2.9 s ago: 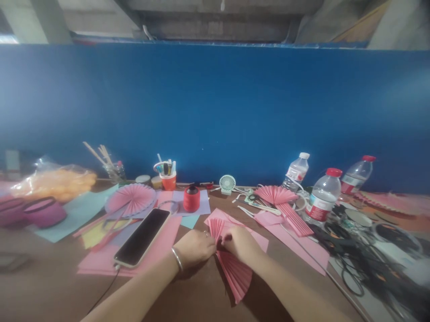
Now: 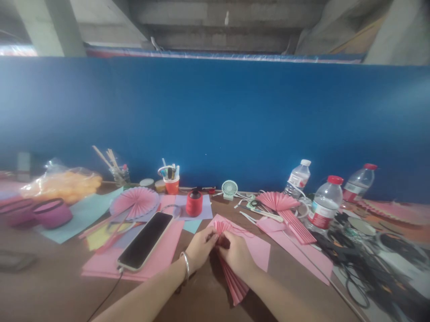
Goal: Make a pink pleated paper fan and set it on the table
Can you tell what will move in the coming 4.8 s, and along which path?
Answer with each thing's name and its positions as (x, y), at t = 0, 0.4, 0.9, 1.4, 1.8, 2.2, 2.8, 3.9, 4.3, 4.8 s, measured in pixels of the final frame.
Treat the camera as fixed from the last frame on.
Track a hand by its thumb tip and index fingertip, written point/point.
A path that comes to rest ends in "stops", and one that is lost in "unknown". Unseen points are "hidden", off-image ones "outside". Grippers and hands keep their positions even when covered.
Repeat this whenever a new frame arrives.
thin red string: (239, 233) (239, 233) (235, 232) (210, 233) (216, 238) (217, 242) (218, 242) (229, 233) stops
left hand: (217, 235)/(217, 242) (212, 236)/(217, 235) (209, 237)/(214, 233) (199, 218)/(199, 216) (209, 245)/(211, 243) (214, 249)/(213, 243) (216, 246)/(218, 247) stops
right hand: (222, 246)/(221, 248) (224, 248)/(219, 247) (221, 248)/(212, 246) (219, 248)/(214, 249) (219, 246)/(216, 248) (219, 245)/(216, 247) (221, 245)/(217, 245) (224, 241)/(220, 245) (225, 246)/(222, 247) (225, 246)/(222, 248)

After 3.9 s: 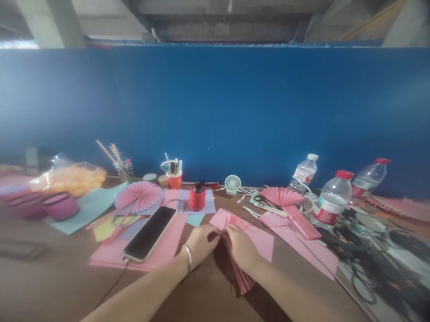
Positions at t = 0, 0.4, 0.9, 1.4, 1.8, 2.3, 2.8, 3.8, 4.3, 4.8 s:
pink pleated paper fan: (234, 259) (235, 258) (235, 258) (234, 254) (232, 251) (234, 255) (233, 252) stops
thin red string: (232, 227) (232, 227) (233, 227) (232, 225) (231, 226) (231, 227) (231, 227) (230, 228) (225, 234) (226, 235)
right hand: (227, 234)/(222, 239) (228, 239)/(224, 240) (228, 240)/(225, 242) (227, 237)/(224, 239) (225, 238)/(224, 240) (225, 240)/(226, 243) (227, 235)/(225, 239) (224, 239)/(226, 244) (232, 238)/(231, 240) (238, 234)/(234, 228)

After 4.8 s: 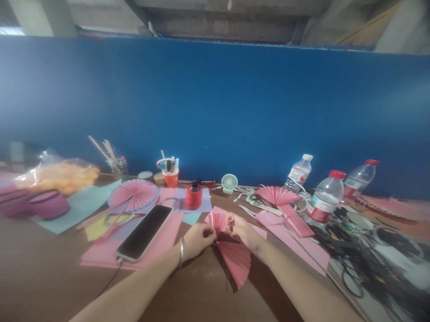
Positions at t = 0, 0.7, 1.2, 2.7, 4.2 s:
right hand: (235, 233)/(231, 226) (220, 241)/(220, 241) (227, 239)/(225, 241) (230, 239)/(225, 245) (231, 229)/(227, 232)

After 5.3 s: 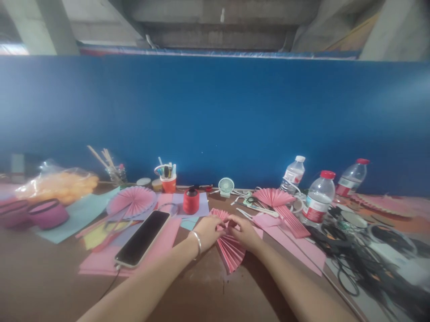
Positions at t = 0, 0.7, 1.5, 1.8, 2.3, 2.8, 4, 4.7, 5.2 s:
thin red string: (224, 225) (222, 228) (221, 229) (218, 230) (215, 227) (216, 220) (219, 229) stops
left hand: (224, 230)/(225, 230) (218, 221)/(219, 223) (216, 230)/(213, 232) (210, 236)/(211, 240) (205, 230)/(206, 234) (210, 214)/(215, 217) (218, 229)/(217, 233) (221, 228)/(219, 230) (221, 231)/(219, 232)
right hand: (234, 229)/(224, 225) (232, 226)/(231, 219) (224, 225)/(221, 229) (225, 229)/(223, 236) (226, 230)/(223, 236) (221, 230)/(217, 235) stops

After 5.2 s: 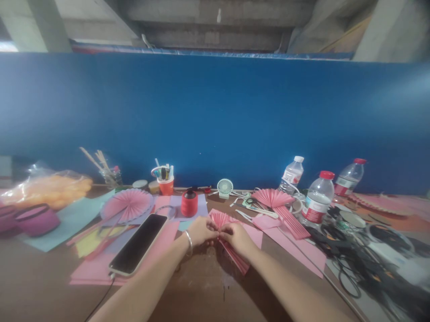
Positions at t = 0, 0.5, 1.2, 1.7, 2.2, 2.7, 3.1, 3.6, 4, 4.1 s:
left hand: (221, 234)/(218, 235) (219, 236)/(218, 235) (215, 232)/(218, 233) (214, 232)/(217, 233) (214, 233)/(217, 234) (216, 233)/(218, 234) (215, 233)/(217, 233) (216, 234)/(217, 235) (210, 240)/(215, 241) (210, 242)/(215, 242)
right hand: (221, 235)/(217, 237) (222, 237)/(224, 229) (225, 231)/(225, 230) (225, 232)/(222, 236) (226, 233)/(223, 238) (226, 231)/(225, 236) (225, 230)/(224, 235) (227, 232)/(226, 235) (228, 234)/(230, 237) (227, 234)/(230, 238)

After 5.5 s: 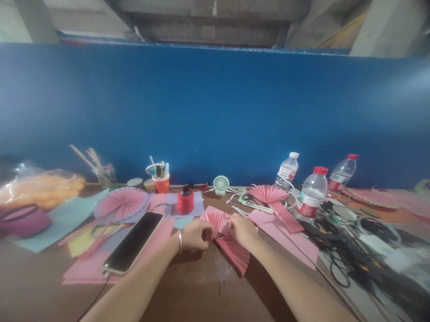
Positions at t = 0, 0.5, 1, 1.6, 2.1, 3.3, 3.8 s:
thin red string: (219, 234) (217, 225) (214, 228) (211, 229) (215, 228) (216, 226) (215, 222)
left hand: (204, 244)/(210, 244) (206, 226)/(208, 225) (209, 222)/(204, 231) (210, 227)/(210, 231) (213, 228)/(214, 233) (211, 226)/(214, 231) (210, 216)/(210, 219)
right hand: (234, 228)/(232, 229) (230, 219)/(229, 221) (223, 226)/(219, 225) (217, 231)/(211, 231) (219, 232)/(217, 233) (223, 228)/(220, 231) (224, 225)/(219, 226)

